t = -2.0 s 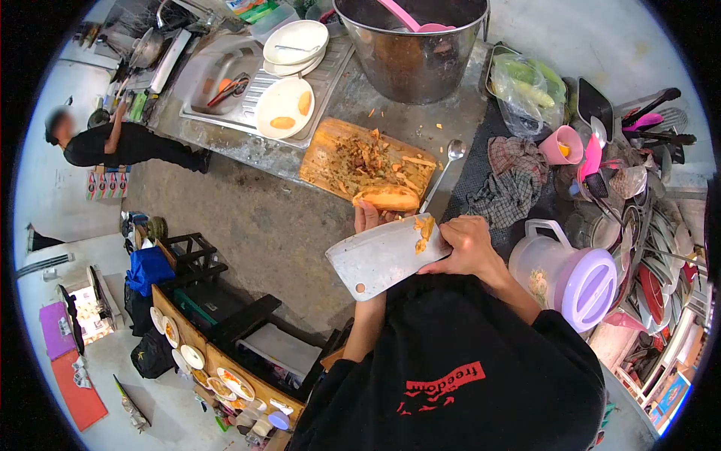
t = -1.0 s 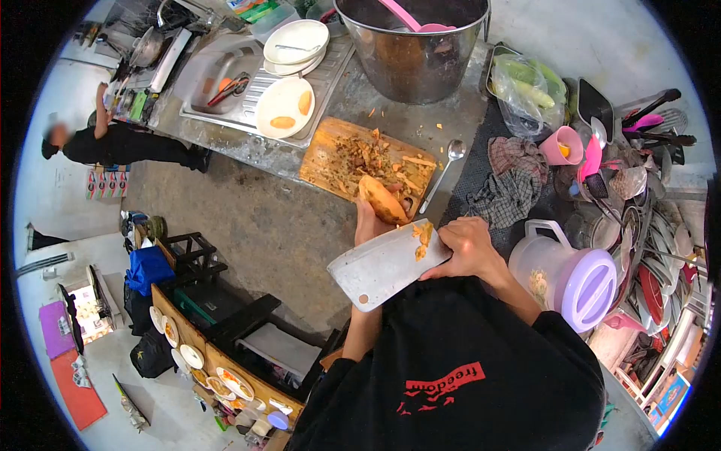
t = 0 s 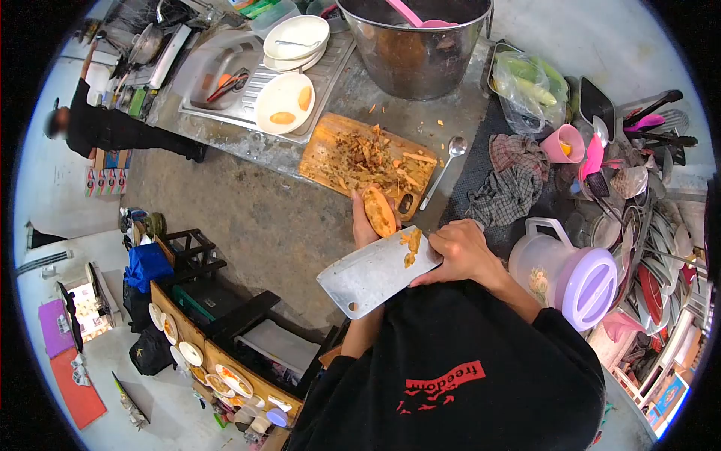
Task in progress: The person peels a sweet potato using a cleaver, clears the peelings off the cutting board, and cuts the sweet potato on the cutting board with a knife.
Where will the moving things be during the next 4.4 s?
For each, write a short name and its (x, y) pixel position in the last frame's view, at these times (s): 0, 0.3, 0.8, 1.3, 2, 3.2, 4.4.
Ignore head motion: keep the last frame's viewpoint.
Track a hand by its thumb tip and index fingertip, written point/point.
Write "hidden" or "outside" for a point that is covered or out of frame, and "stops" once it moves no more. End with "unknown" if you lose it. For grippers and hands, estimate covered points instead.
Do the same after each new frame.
steel cleaver: (380, 271) (378, 271) (376, 268) (371, 267) (373, 265) (377, 256) (374, 255)
right hand: (416, 286)/(445, 253) (414, 287)/(444, 255) (412, 285)/(443, 253) (408, 284)/(440, 251) (409, 282)/(442, 249) (412, 270)/(445, 242) (411, 272)/(442, 243)

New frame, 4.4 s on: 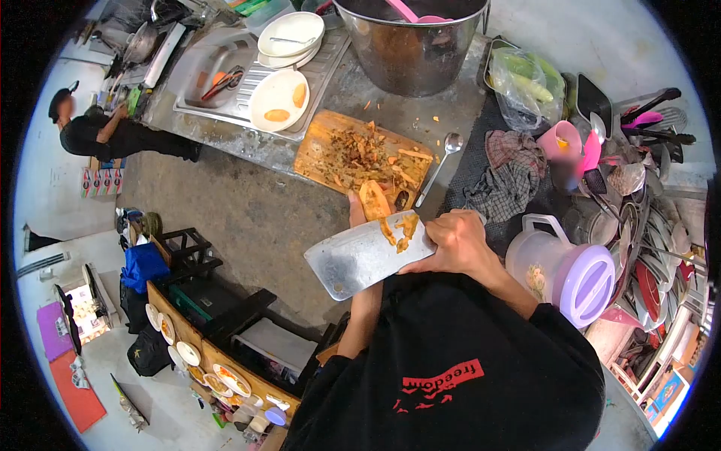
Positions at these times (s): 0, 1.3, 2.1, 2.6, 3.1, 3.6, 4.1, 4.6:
steel cleaver: (370, 253) (372, 238) (373, 230) (366, 234) (364, 237) (366, 233) (361, 219) (364, 170)
sweet potato: (375, 203) (383, 194) (384, 189) (384, 190) (378, 192) (378, 192) (366, 204) (356, 213)
left hand: (344, 193)/(381, 186) (356, 197)/(392, 180) (393, 211)/(393, 184) (379, 230)/(386, 218) (343, 198)/(381, 172) (349, 212)/(384, 184) (376, 219)/(385, 201) (329, 207)/(351, 194)
right hand: (407, 269)/(438, 240) (410, 255)/(443, 229) (410, 248)/(445, 222) (406, 251)/(433, 219) (406, 255)/(427, 219) (403, 253)/(431, 218) (399, 242)/(429, 210) (380, 199)/(403, 207)

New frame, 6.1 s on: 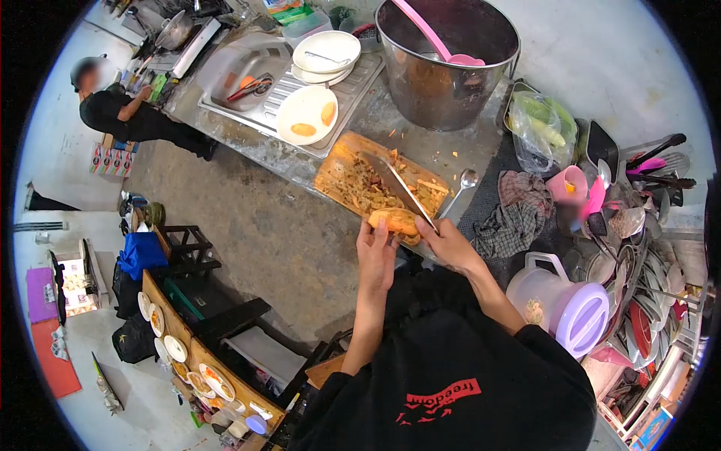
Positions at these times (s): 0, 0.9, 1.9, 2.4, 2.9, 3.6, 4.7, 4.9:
steel cleaver: (400, 188) (407, 187) (381, 288) (380, 279) (377, 276) (376, 272) (378, 263) (372, 265)
sweet potato: (395, 221) (405, 226) (380, 233) (377, 232) (379, 230) (381, 224) (376, 222) (389, 221)
left hand: (374, 221)/(383, 210) (398, 226)/(406, 211) (352, 216)/(378, 211) (352, 216)/(379, 213) (358, 218)/(382, 210) (358, 217)/(386, 211) (355, 227)/(382, 208) (372, 232)/(393, 212)
right hand: (416, 219)/(422, 241) (433, 220)/(443, 226) (434, 274)/(444, 269) (434, 279)/(438, 266) (430, 275)/(435, 265) (430, 272)/(435, 263) (431, 268)/(437, 257) (431, 266)/(436, 256)

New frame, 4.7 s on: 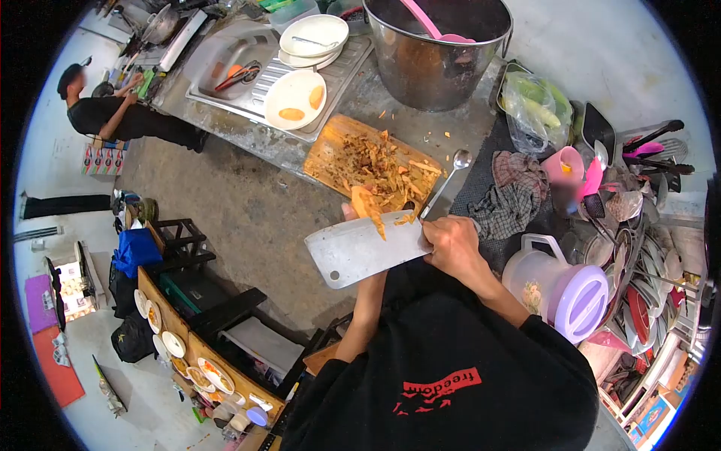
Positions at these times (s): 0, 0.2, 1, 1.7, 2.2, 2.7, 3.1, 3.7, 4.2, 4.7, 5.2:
steel cleaver: (368, 247) (363, 248) (367, 240) (373, 253) (368, 246) (366, 244) (360, 239) (367, 229) (375, 242) (373, 238) (373, 252)
sweet potato: (365, 204) (378, 202) (377, 196) (377, 204) (378, 202) (373, 202) (382, 198) (385, 199) (388, 199) (387, 198) (385, 204)
left hand: (343, 210)/(371, 190) (361, 214)/(383, 193) (365, 206)/(384, 188) (353, 202)/(379, 189) (379, 219)/(380, 202) (376, 214)/(378, 201) (401, 234)/(394, 223) (403, 237)/(400, 225) (400, 223)/(388, 198) (405, 228)/(391, 206) (356, 205)/(392, 198)

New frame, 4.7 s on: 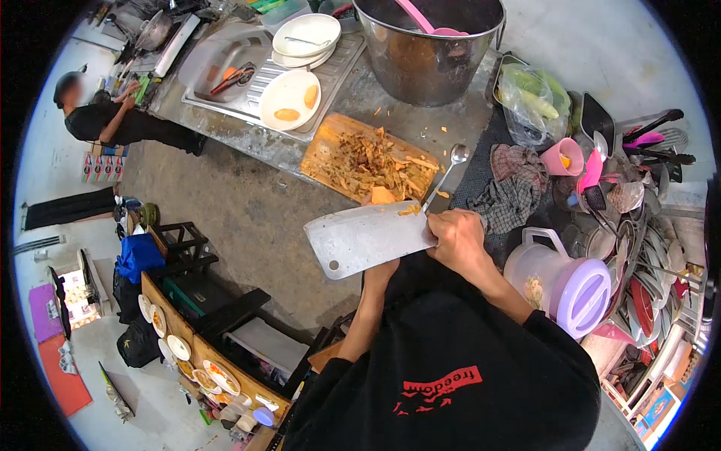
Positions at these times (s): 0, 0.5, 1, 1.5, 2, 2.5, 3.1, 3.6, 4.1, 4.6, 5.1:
steel cleaver: (370, 237) (371, 251) (378, 265) (378, 264) (374, 262) (368, 258) (367, 255) (376, 262) (372, 264) stops
sweet potato: (383, 196) (381, 202) (378, 209) (375, 215) (375, 216) (374, 213) (374, 206) (370, 209) (366, 212) (367, 211) (374, 207)
left hand: (402, 226)/(387, 204) (351, 205)/(387, 196) (341, 204)/(376, 193) (348, 199)/(374, 188) (347, 202)/(368, 196) (359, 209)/(371, 202) (349, 201)/(378, 192) (333, 203)/(369, 185) (338, 206)/(368, 196) (338, 208)/(370, 198) (348, 199)/(377, 188)
right hand: (431, 243)/(437, 234) (431, 244)/(433, 232) (433, 252)/(442, 244) (435, 251)/(440, 245) (433, 257)/(437, 249) (427, 254)/(430, 244) (426, 245)/(430, 236) (433, 258)/(439, 251) (429, 259)/(432, 248) stops

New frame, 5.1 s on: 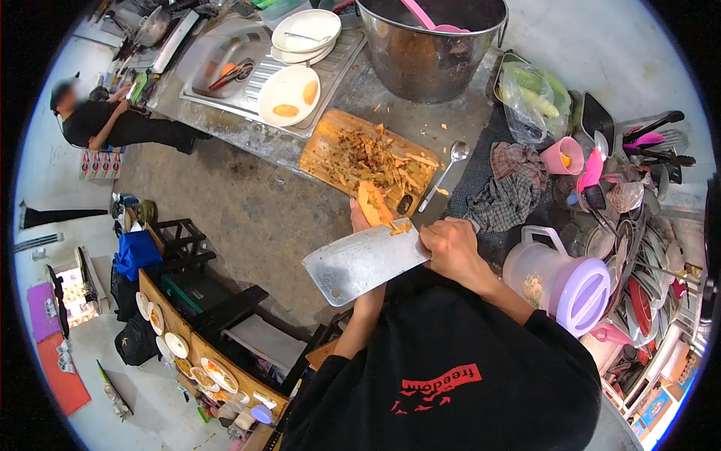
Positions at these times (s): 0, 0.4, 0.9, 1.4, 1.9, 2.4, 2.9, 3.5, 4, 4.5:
steel cleaver: (366, 259) (361, 255) (367, 247) (370, 244) (361, 242) (371, 234) (370, 231) (374, 257) (371, 248) (366, 236)
sweet potato: (374, 204) (378, 203) (380, 200) (378, 200) (386, 198) (380, 195) (383, 194) (384, 204) (383, 200) (392, 194)
left hand: (347, 195)/(376, 185) (356, 185)/(382, 175) (368, 223)/(380, 199) (367, 216)/(370, 194) (399, 247)/(397, 245) (395, 240)/(394, 232) (391, 226)/(387, 213) (362, 207)/(389, 202) (365, 206)/(390, 207) (401, 228)/(396, 216)
right hand: (425, 260)/(429, 245) (421, 248)/(429, 241) (426, 242)/(434, 235) (431, 249)/(437, 237) (421, 241)/(429, 231) (428, 238)/(436, 229) (431, 232)/(435, 223) (431, 251)/(437, 242) (430, 251)/(436, 240) (424, 239)/(433, 229)

